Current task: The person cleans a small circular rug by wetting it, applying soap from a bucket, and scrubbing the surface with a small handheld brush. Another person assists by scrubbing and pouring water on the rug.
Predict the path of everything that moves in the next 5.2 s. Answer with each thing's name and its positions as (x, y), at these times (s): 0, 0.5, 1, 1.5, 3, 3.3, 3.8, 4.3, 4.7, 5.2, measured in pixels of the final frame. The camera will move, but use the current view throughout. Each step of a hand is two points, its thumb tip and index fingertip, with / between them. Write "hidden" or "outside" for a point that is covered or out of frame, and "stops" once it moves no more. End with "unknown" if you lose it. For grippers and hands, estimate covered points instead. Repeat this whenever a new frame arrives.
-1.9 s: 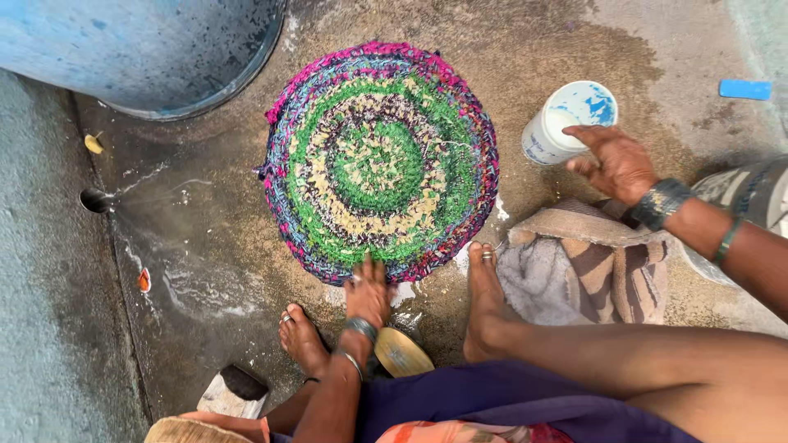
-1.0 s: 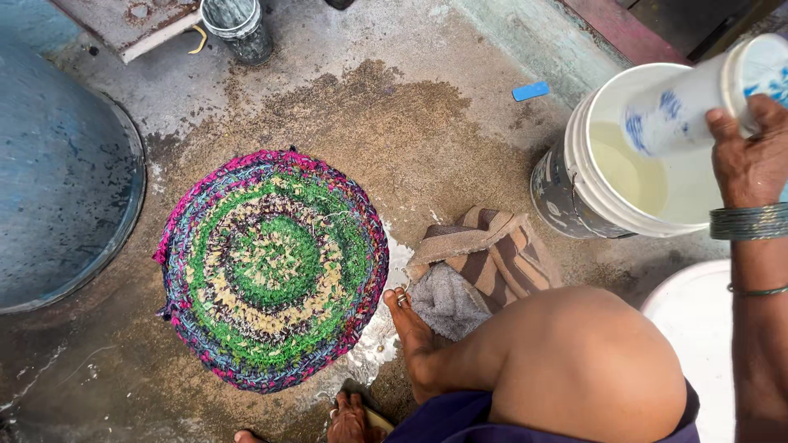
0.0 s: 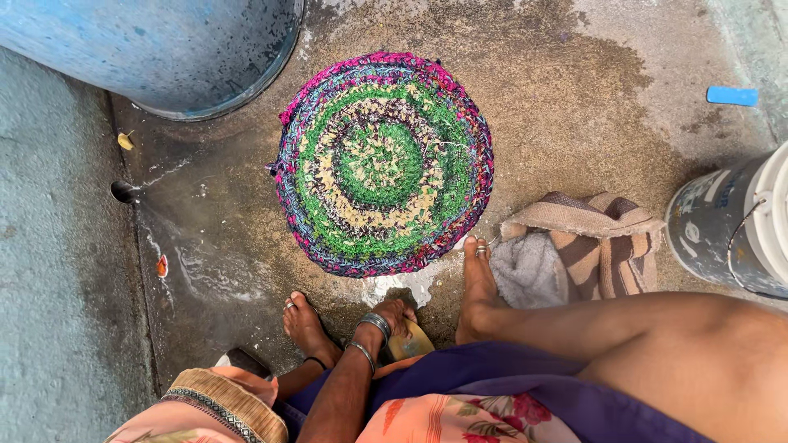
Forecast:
small white plastic tub with blue paint marks: outside (774, 161) (549, 165) (533, 173) stops
yellow oval scrub brush: (408, 340) (406, 304) (384, 238) (386, 216) (379, 197) (377, 194) (425, 219) (382, 256) (384, 252) (384, 261)
left hand: (408, 338)/(411, 322) (395, 295)/(397, 278) (376, 246)/(370, 235) (380, 235)/(372, 221) (379, 206)/(373, 193) (379, 208)/(370, 195) (444, 250)/(426, 224) (370, 273)/(333, 241) (355, 269)/(336, 236) (365, 274)/(341, 239)
right hand: (447, 345)/(441, 334) (527, 244)/(532, 235) (539, 186)/(549, 179) (526, 162)/(526, 158) (425, 225)/(394, 200) (430, 208)/(409, 165) (429, 213)/(440, 185) (402, 273)/(405, 251) (400, 286)/(413, 258) (398, 281)/(399, 258)

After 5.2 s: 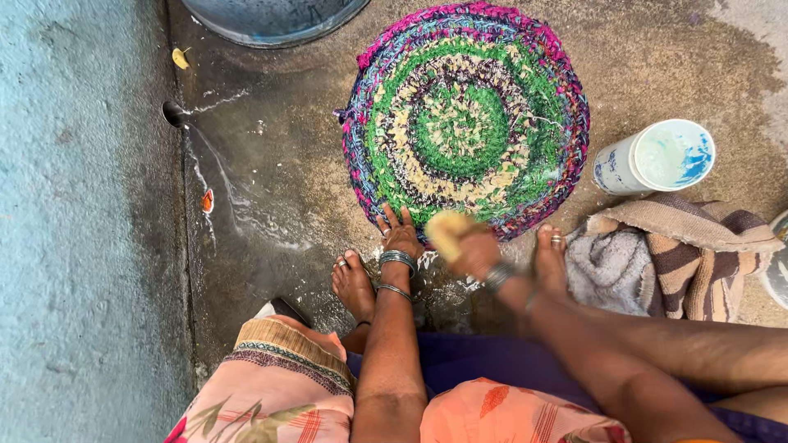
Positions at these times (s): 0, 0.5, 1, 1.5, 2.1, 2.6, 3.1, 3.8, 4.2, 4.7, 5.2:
yellow oval scrub brush: (451, 235) (461, 240) (468, 253) (483, 250) (461, 256) (450, 236) (449, 217) (550, 160) (512, 163) (443, 208) (469, 191)
left hand: (423, 246)/(401, 205) (413, 244)/(402, 206) (411, 247)/(401, 208) (409, 246)/(402, 216) (409, 247)/(400, 211) (412, 242)/(405, 214) (419, 225)/(410, 197) (408, 240)/(399, 209) (408, 243)/(397, 208) (411, 229)/(400, 212) (472, 212)/(459, 174)
right hand: (454, 258)/(458, 234) (464, 263)/(465, 234) (454, 276)/(468, 251) (473, 276)/(486, 262) (461, 282)/(469, 257) (454, 264)/(459, 226) (447, 244)/(465, 216) (513, 182)/(543, 169) (493, 189)/(529, 164) (468, 186)/(482, 155) (497, 232)/(514, 169)

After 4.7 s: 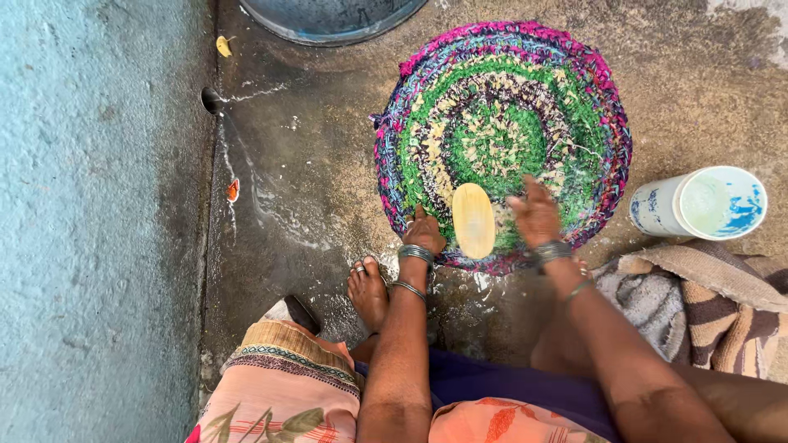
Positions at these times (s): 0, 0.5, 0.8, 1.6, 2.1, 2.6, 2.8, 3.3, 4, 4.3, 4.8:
yellow oval scrub brush: (473, 220) (503, 207) (493, 212) (434, 186) (418, 201) (404, 219) (459, 228) (471, 256) (393, 236) (461, 215) (473, 218)
left hand: (439, 237)/(429, 218) (503, 229)/(495, 189) (509, 237)/(501, 194) (440, 201)/(428, 175) (429, 214)/(416, 193) (416, 230)/(408, 210) (457, 249)/(460, 223) (481, 267)/(489, 246) (423, 248)/(400, 220) (484, 241)/(440, 209) (498, 253)/(445, 222)
right hand: (503, 202)/(521, 172) (527, 252)/(552, 190) (525, 253)/(551, 190) (527, 251)/(551, 189) (528, 252)/(552, 189) (527, 250)/(553, 190) (527, 250)/(553, 188) (526, 252)/(552, 188) (525, 249)/(553, 185) (474, 224)/(474, 212) (463, 235)/(479, 185)

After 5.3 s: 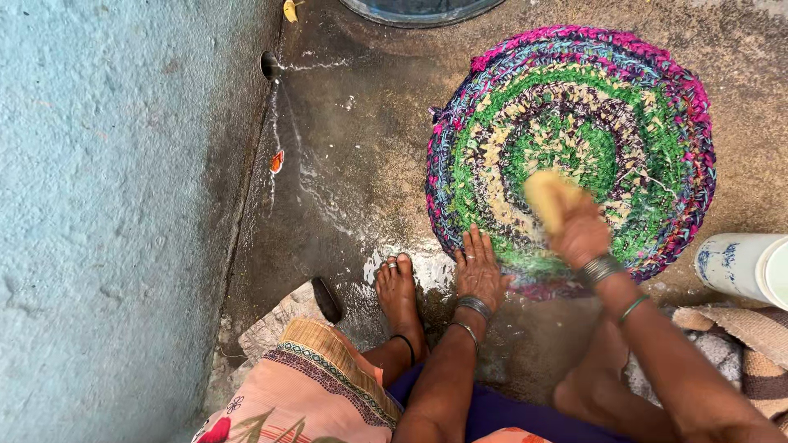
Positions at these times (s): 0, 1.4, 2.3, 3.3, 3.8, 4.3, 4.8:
yellow oval scrub brush: (553, 201) (519, 219) (630, 166) (634, 136) (609, 126) (578, 123) (539, 134)
left hand: (515, 274)/(483, 229) (514, 278)/(501, 229) stops
right hand: (545, 232)/(560, 194) (524, 254)/(538, 237) (599, 189)/(646, 176) (608, 162)/(640, 144) (585, 149)/(631, 136) (558, 153)/(599, 129) (528, 164)/(561, 141)

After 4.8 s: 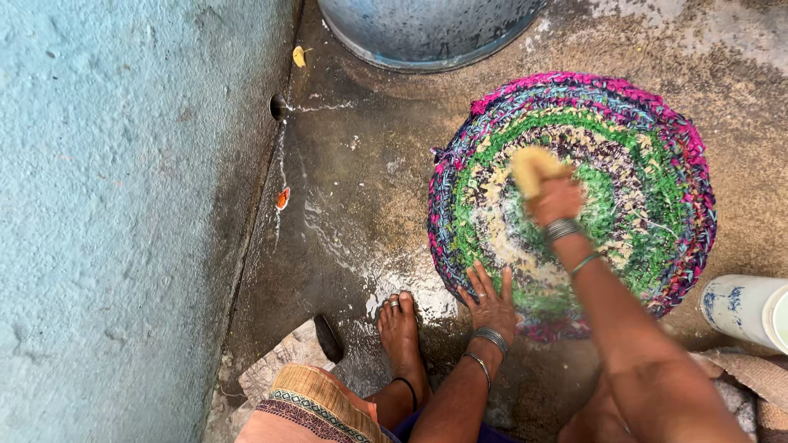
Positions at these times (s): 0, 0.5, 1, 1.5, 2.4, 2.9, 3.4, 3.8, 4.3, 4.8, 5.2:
yellow oval scrub brush: (538, 175) (519, 180) (490, 181) (480, 186) (456, 186) (458, 208) (469, 226) (496, 242) (589, 256) (650, 312) (628, 306)
left hand: (520, 317)/(504, 266) (518, 319)/(504, 268) (520, 319)/(505, 269) (516, 319)/(504, 270) (503, 326)/(505, 274) (516, 319)/(505, 279) (551, 342)/(531, 298) (555, 358)/(550, 316) (543, 338)/(541, 305) (476, 282)/(457, 287) (484, 277)/(471, 287)
right hand: (528, 203)/(560, 182) (518, 199)/(542, 181) (489, 207)/(510, 186) (472, 216)/(494, 199) (469, 211)/(452, 176) (473, 236)/(453, 204) (482, 246)/(462, 214) (512, 262)/(511, 244) (577, 273)/(590, 243) (631, 311)/(635, 308) (610, 301)/(613, 302)

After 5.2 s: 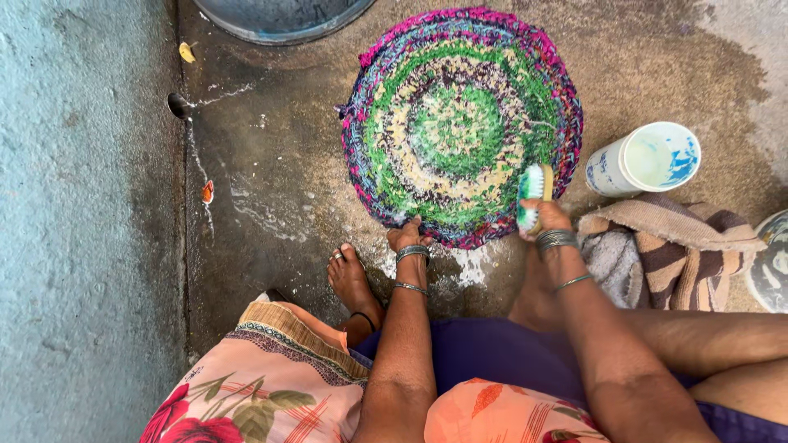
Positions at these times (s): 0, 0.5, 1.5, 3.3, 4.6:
yellow oval scrub brush: (534, 198) (546, 217) (551, 208) (539, 184) (539, 184)
round multicolored woven rug: (461, 128) (469, 147) (459, 177) stops
left hand: (416, 217)/(408, 229) (409, 240)/(398, 243) (459, 256)/(428, 214) (465, 253)/(413, 212) (462, 257)/(411, 211)
right hand: (521, 200)/(526, 201) (528, 228)/(536, 218) (530, 233)/(562, 187) (604, 134)/(600, 134) (663, 116)/(669, 87)

